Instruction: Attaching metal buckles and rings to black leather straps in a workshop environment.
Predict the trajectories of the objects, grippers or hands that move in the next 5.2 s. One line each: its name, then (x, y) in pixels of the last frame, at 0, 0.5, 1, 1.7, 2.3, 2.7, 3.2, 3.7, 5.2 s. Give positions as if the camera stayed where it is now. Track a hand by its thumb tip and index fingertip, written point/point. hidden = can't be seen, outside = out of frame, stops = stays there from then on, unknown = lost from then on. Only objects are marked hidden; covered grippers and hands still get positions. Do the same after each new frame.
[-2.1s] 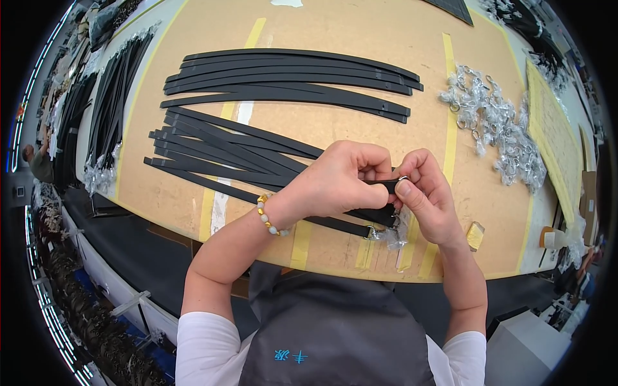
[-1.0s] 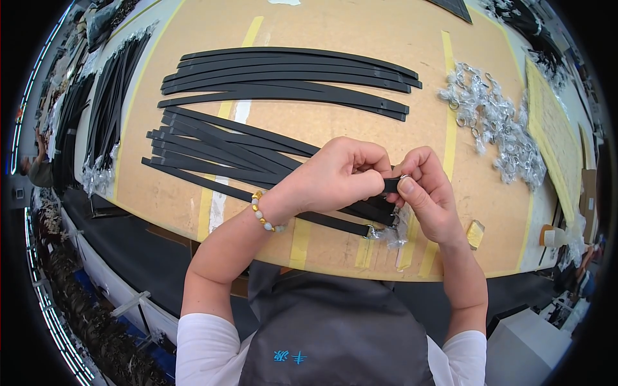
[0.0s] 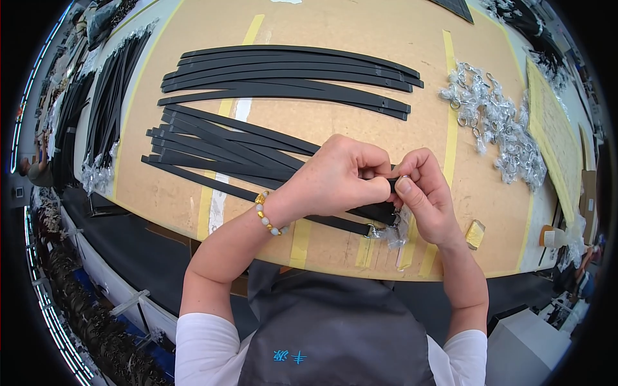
black leather strap with metal clasp: (282, 138) (282, 139) (269, 158) (277, 142) (277, 142) hidden hidden hidden hidden
black leather strap: (284, 94) (284, 94) (284, 94) (283, 97) (288, 102) (297, 126) (299, 132) (297, 148) (304, 147)
plastic-wrapped metal clasp: hidden hidden hidden (456, 132) (461, 132) (450, 144) (440, 159) (419, 163) (421, 193)
left hand: (375, 186)/(375, 190) (381, 199)/(381, 193) (377, 176)/(374, 173) (372, 108)/(372, 97) (378, 124)/(375, 115) (397, 137)/(405, 121) (400, 164)/(408, 143) (404, 173)/(402, 151) (401, 195)/(414, 186)
right hand: (401, 181)/(400, 172) (407, 177)/(406, 169) (402, 177)/(400, 170) (453, 141)/(459, 133) (468, 132)/(461, 111) (455, 143)/(464, 135) (448, 157)/(450, 145) (431, 162)/(432, 151) (421, 198)/(412, 183)

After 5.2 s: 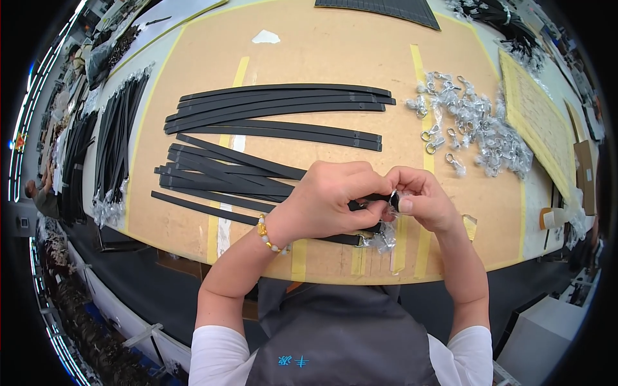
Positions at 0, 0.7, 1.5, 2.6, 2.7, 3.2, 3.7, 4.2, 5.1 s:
plastic-wrapped metal clasp: (395, 198) (391, 190) (388, 191) (390, 196) (389, 197) (388, 197) (397, 195) (388, 198) (379, 216)
left hand: (377, 202)/(386, 192) (372, 199)/(372, 182) (371, 200)/(372, 186) (368, 205)/(374, 195) (368, 206)/(374, 196) (370, 210)/(381, 196) (356, 202)/(378, 182) (380, 206)/(360, 212) (358, 216)/(340, 214)
right hand: (395, 202)/(387, 190) (385, 192)/(386, 194) (382, 193)/(387, 198) (387, 197)/(379, 202) (385, 199)/(376, 205) (379, 199)/(370, 202) (391, 199)/(382, 211) (384, 205)/(380, 213) (378, 214)/(388, 222)

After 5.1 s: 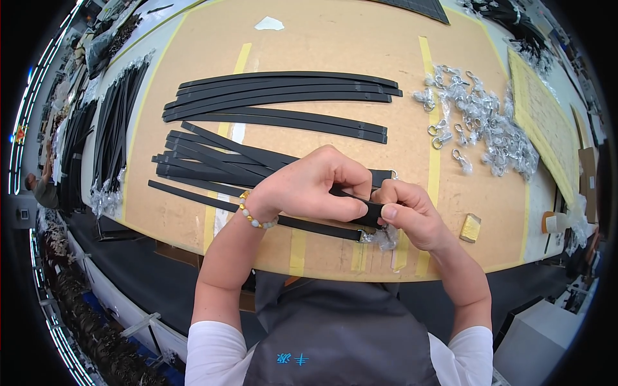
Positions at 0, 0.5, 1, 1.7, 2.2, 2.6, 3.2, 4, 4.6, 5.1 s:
black leather strap: (276, 162) (280, 162) (273, 160) (273, 165) (268, 162) (261, 151) (261, 151) hidden hidden hidden
black leather strap: (280, 121) (280, 121) (280, 121) (280, 121) (280, 121) (270, 130) (270, 139) (260, 153) (282, 155) (280, 162)
plastic-wrapped metal clasp: (384, 214) (397, 212) (391, 201) (386, 192) (398, 179) (398, 179) (398, 179) hidden hidden hidden
plastic-wrapped metal clasp: (440, 140) (440, 140) (440, 140) (440, 140) (444, 142) (426, 146) (404, 145) (398, 173) (394, 193) (396, 185)
left hand: (361, 211)/(342, 208) (352, 196)/(332, 198) (354, 195)/(340, 197) (356, 202)/(353, 198) (359, 170)/(363, 164) (350, 143)/(350, 134) (358, 147)/(360, 135) (379, 176)/(382, 158) (379, 190)/(388, 178) (381, 195)/(387, 176)
right hand: (382, 210)/(392, 219) (387, 219)/(380, 219) (388, 208)/(374, 211) (386, 198)/(372, 204) (443, 139)/(441, 133) (428, 154)/(433, 151) (408, 144)/(402, 134) (407, 164)/(396, 151) (410, 186)/(398, 171) (389, 186)/(390, 189)

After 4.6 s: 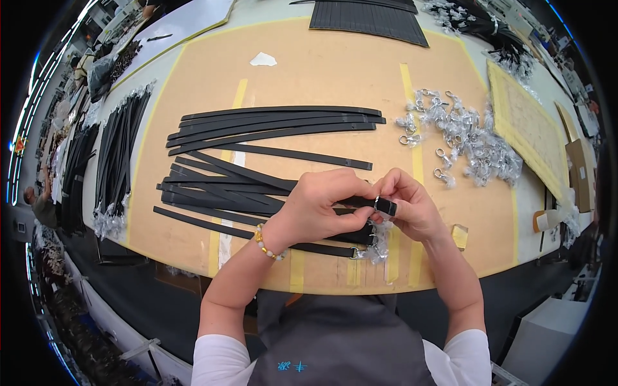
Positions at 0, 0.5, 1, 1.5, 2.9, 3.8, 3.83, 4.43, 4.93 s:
black leather strap: (280, 182) (278, 189) (277, 190) (275, 190) (275, 189) (267, 175) (267, 175) (267, 175) hidden
black leather strap: (276, 152) (276, 152) (276, 152) (276, 152) (276, 152) (273, 161) (272, 160) (278, 180) (282, 183)
plastic-wrapped metal clasp: (378, 209) (380, 203) (378, 204) (376, 204) (373, 215) (378, 193) (378, 193) (378, 193) hidden
plastic-wrapped metal clasp: (444, 178) (444, 178) (444, 178) (444, 178) (444, 178) (418, 178) (415, 178) (399, 194) (385, 199)
left hand: (365, 208)/(371, 196) (367, 213)/(372, 196) (361, 212)/(363, 196) (361, 212)/(363, 198) (359, 219)/(367, 206) (340, 174)/(337, 165) (340, 177)/(336, 168) (354, 191)/(356, 176) (365, 201)/(368, 188)
right hand: (391, 202)/(381, 191) (374, 204)/(376, 207) (374, 202)/(377, 207) (372, 203)/(375, 208) (368, 214)/(382, 223) (421, 182)/(426, 173) (414, 182)/(419, 173) (401, 185)/(399, 174) (393, 192)/(388, 182)

